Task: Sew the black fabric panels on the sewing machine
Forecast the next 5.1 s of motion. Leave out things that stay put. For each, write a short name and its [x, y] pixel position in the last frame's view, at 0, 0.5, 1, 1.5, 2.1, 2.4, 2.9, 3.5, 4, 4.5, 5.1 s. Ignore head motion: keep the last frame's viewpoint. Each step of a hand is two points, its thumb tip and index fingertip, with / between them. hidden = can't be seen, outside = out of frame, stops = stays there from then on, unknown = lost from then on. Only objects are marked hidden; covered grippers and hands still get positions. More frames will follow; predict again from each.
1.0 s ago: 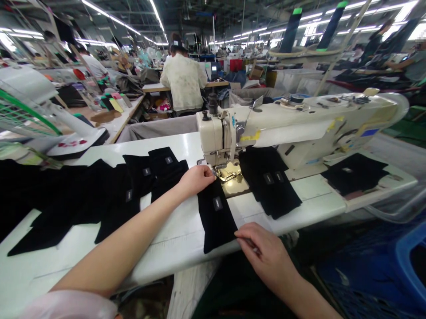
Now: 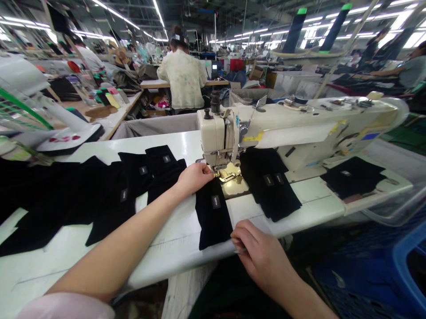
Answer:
black fabric panel with label: [213, 213] [213, 212] [213, 210] [209, 198] [210, 201] [209, 198] [208, 188] [205, 178] [203, 171] [199, 162] [197, 159]
metal thread snips: [240, 250] [239, 248] [237, 245] [237, 247] [238, 251] [239, 245] [233, 228] [226, 211] [223, 206] [225, 211] [225, 212]
left hand: [212, 175]/[208, 180] [213, 175]/[207, 180] [210, 181]/[210, 175] [218, 237]/[229, 222] [216, 250]/[230, 237] [216, 245]/[229, 233] [216, 233]/[227, 220] [213, 215]/[223, 206] [210, 202]/[219, 194] [209, 189]/[217, 184] [209, 183]/[216, 179]
right hand: [243, 246]/[233, 245] [241, 243]/[232, 243] [240, 241]/[231, 240] [243, 242]/[233, 242] [243, 244]/[231, 241] [238, 237]/[230, 236] [232, 223]/[226, 220] [228, 209]/[224, 206] [227, 204]/[221, 197] [228, 211]/[223, 204] [230, 212]/[223, 206]

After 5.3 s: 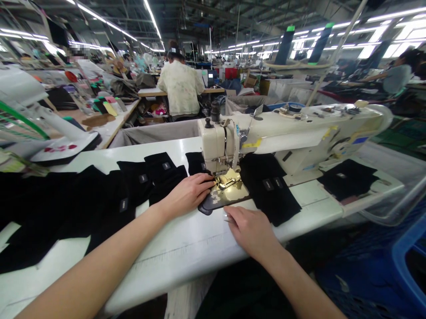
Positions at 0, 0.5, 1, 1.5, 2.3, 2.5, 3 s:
black fabric panel with label: [198, 166] [195, 172] [194, 194] [198, 231] [169, 233] [168, 200] [175, 202]
metal thread snips: [227, 217] [231, 217] [236, 215] hidden hidden hidden hidden
left hand: [210, 190]/[217, 186] [205, 197]/[208, 183] [195, 228]/[206, 215] [189, 284]/[205, 269] [123, 290]/[150, 267] [143, 234]/[160, 224] [159, 227]/[161, 230]
right hand: [233, 218]/[225, 212] [235, 219]/[226, 212] [237, 216]/[229, 209] [197, 197]/[193, 189] [186, 185]/[188, 183] [178, 173]/[182, 170] [182, 179]/[188, 174]

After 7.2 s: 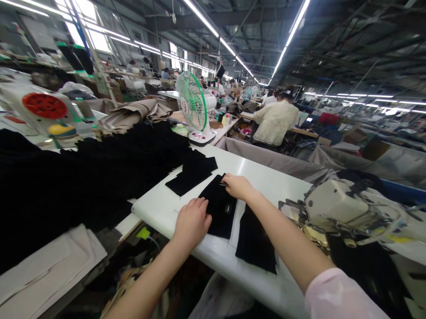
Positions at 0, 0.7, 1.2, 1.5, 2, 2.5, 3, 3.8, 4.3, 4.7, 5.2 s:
metal thread snips: [224, 183] hidden hidden hidden hidden hidden hidden [244, 159] [240, 175] hidden hidden
black fabric panel with label: [221, 208] [225, 207] [226, 206] [231, 201] [259, 236] stops
black fabric panel with label: [187, 179] [187, 179] [187, 179] [187, 179] [187, 179] [187, 179] [191, 176] [214, 174] [222, 192] [219, 195] [239, 194]
left hand: [207, 211]/[208, 202] [215, 225]/[209, 205] [214, 223]/[210, 221] [217, 221]/[215, 217] [237, 228]/[232, 222] [203, 191]/[203, 191] [192, 183]/[194, 181] [204, 181]/[203, 179] [212, 192]/[209, 194] [206, 201]/[203, 201] [222, 208]/[214, 212]
right hand: [224, 187]/[222, 183] [222, 180]/[227, 181] [228, 187]/[231, 187] [240, 186]/[247, 183] [257, 188]/[263, 191] [226, 182]/[229, 180] [231, 184]/[233, 183] [230, 161]/[234, 165] [232, 178]/[234, 177] [231, 184]/[233, 183] [253, 176]/[254, 177]

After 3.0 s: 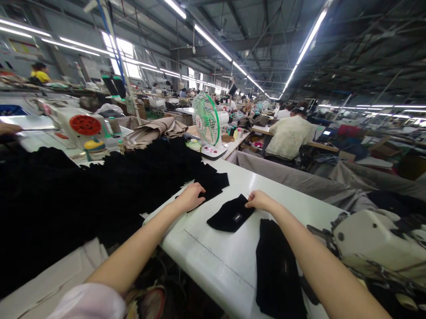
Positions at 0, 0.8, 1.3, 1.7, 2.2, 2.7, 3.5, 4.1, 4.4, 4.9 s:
metal thread snips: hidden [259, 176] [254, 192] hidden hidden hidden [233, 197] [258, 202] [272, 204] [308, 210]
black fabric panel with label: [204, 191] [227, 192] [235, 211] [232, 214] [254, 217] [277, 275] [277, 275] hidden hidden hidden
black fabric panel with label: hidden hidden [197, 198] [197, 198] [197, 198] [197, 198] [215, 217] [276, 277] [276, 277] hidden
black fabric panel with label: [217, 180] [217, 180] [217, 180] [217, 180] [217, 180] [217, 180] [217, 180] [223, 195] [225, 195] [294, 263]
left hand: [204, 198]/[206, 196] [217, 200]/[215, 196] [225, 212]/[221, 213] [218, 220]/[214, 220] [236, 232]/[226, 236] [231, 230]/[223, 232] [202, 220]/[197, 220] [215, 184]/[212, 183] [212, 193]/[210, 189] [267, 268]/[266, 232]
right hand: [244, 201]/[246, 200] [244, 178]/[248, 183] [245, 195]/[247, 194] [244, 201]/[246, 200] [269, 196]/[270, 196] [276, 211]/[281, 214] [227, 202]/[230, 202] [239, 195]/[243, 195] [239, 195]/[242, 194] [293, 213]/[297, 213]

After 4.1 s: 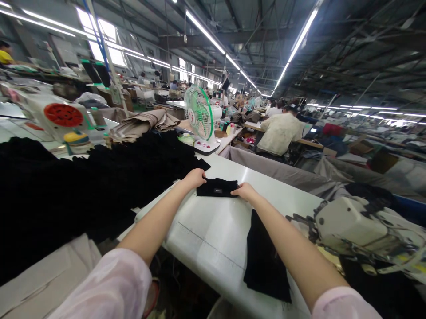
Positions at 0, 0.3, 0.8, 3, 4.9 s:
metal thread snips: [250, 194] [263, 196] [295, 200] [215, 210] hidden
black fabric panel with label: [217, 188] [220, 189] [284, 244] hidden hidden
left hand: [208, 179]/[205, 178] [205, 187]/[203, 183] [258, 251]/[257, 221] [170, 198]/[175, 202] unknown
right hand: [232, 189]/[235, 189] [232, 189]/[235, 188] [281, 203]/[285, 203] [204, 214]/[199, 220] unknown

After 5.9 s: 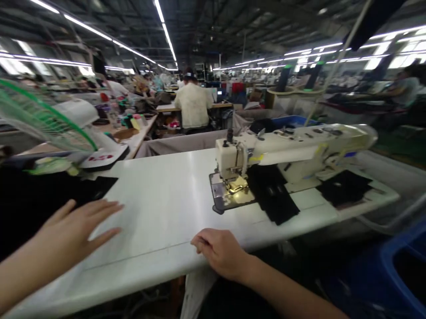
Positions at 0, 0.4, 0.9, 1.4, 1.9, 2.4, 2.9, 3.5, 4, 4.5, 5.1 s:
metal thread snips: [251, 219] [295, 206] [298, 213] [302, 222] [309, 211] [294, 213] [275, 234] [264, 248] [255, 250] [253, 250] [250, 246]
black fabric panel with label: [278, 200] [281, 197] [280, 197] [292, 204] [267, 228] [252, 224] [237, 224] [233, 218] [229, 216] stops
left hand: [137, 223]/[144, 208] [239, 227]/[241, 214] [262, 231]/[264, 222] [276, 226]/[287, 207] [248, 223]/[244, 221] [230, 208]/[227, 211] [225, 193]/[222, 196] [226, 190]/[223, 192] [225, 187]/[222, 192] stops
right hand: [195, 240]/[196, 250] [283, 201]/[281, 201] [282, 194]/[284, 200] [297, 213]/[295, 217] [287, 215]/[287, 211] [276, 211]/[276, 212] [258, 237]/[262, 243] [257, 242]/[248, 240] [258, 241]/[248, 245] [254, 242]/[246, 244] [255, 244]/[245, 243]

